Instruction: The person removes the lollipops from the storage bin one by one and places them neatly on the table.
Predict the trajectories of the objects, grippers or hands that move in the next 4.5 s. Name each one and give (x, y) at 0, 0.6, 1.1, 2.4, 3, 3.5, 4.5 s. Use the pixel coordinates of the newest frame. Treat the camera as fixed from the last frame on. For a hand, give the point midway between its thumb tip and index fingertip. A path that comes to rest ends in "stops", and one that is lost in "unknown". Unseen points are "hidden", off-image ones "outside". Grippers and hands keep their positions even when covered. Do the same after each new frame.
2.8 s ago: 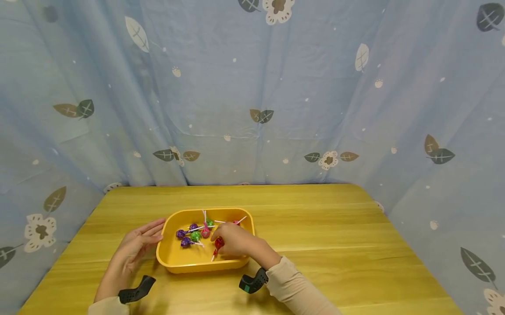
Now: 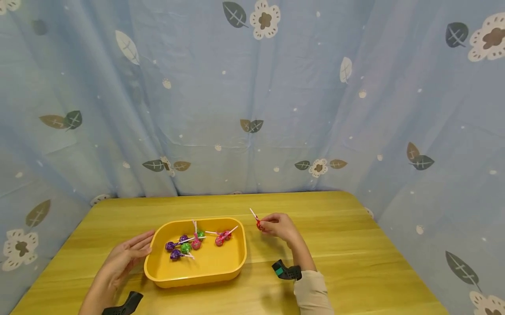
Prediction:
right hand: (258, 223) (261, 230) (260, 232) (262, 222) (238, 219) (205, 230) (172, 246)

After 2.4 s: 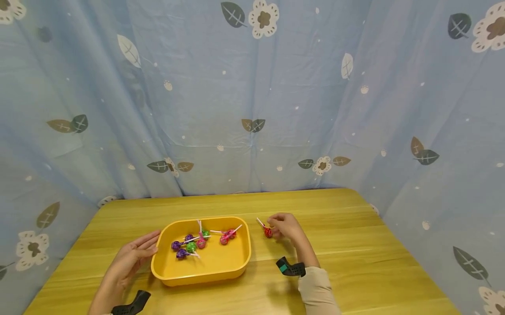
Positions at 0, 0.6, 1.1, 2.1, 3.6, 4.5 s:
purple lollipop: (182, 254) (182, 254) (182, 254) (182, 254) (173, 260) (183, 253)
right hand: (265, 221) (241, 218) (209, 229) (177, 245) (170, 258) (178, 252)

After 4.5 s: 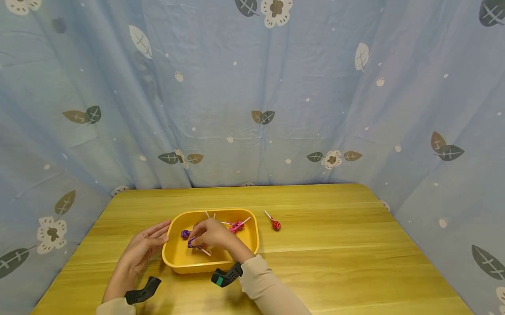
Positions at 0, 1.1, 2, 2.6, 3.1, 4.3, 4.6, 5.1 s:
purple lollipop: (193, 243) (234, 219) (277, 210) (285, 212) (286, 217) (283, 222) stops
right hand: (187, 243) (231, 214) (277, 207) (285, 210) (285, 214) (282, 220) (283, 219) (288, 212)

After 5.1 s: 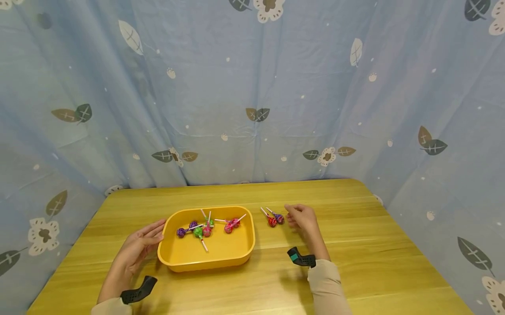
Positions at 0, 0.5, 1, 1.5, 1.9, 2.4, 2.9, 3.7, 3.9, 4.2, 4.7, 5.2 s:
green lollipop: (199, 233) (199, 233) (199, 233) (199, 233) (199, 233) (199, 233) (199, 233) (199, 233) (199, 233) (199, 233) (180, 253) (187, 247)
right hand: (283, 208) (258, 210) (232, 213) (205, 221) (197, 225) (197, 224) (198, 231) (185, 241) (180, 242) (175, 243) (174, 251) (181, 245)

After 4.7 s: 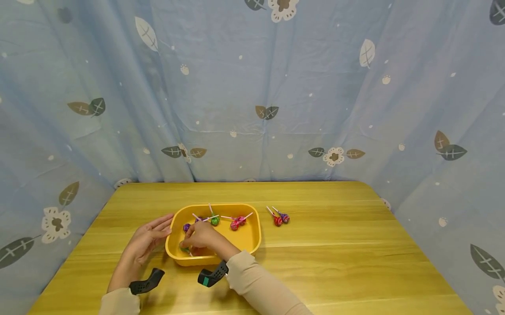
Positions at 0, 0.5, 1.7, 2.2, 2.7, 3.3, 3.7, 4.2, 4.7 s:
green lollipop: (186, 249) (194, 243) (235, 218) (241, 215) (255, 210) (274, 208) (285, 206) (296, 209) (294, 212)
right hand: (180, 246) (188, 241) (231, 215) (237, 212) (252, 205) (273, 201) (285, 201) (295, 205) (295, 208)

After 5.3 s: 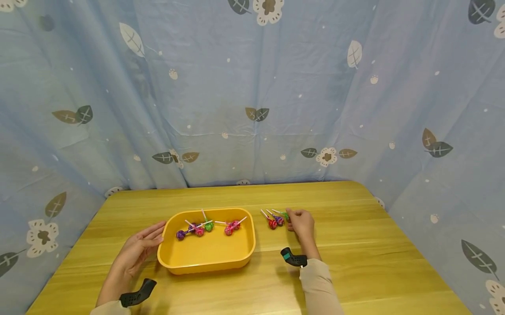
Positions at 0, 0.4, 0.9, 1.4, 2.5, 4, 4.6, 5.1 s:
right hand: (286, 212) (286, 213) (285, 213) (286, 213) (278, 205) (212, 214) (201, 220) (203, 225)

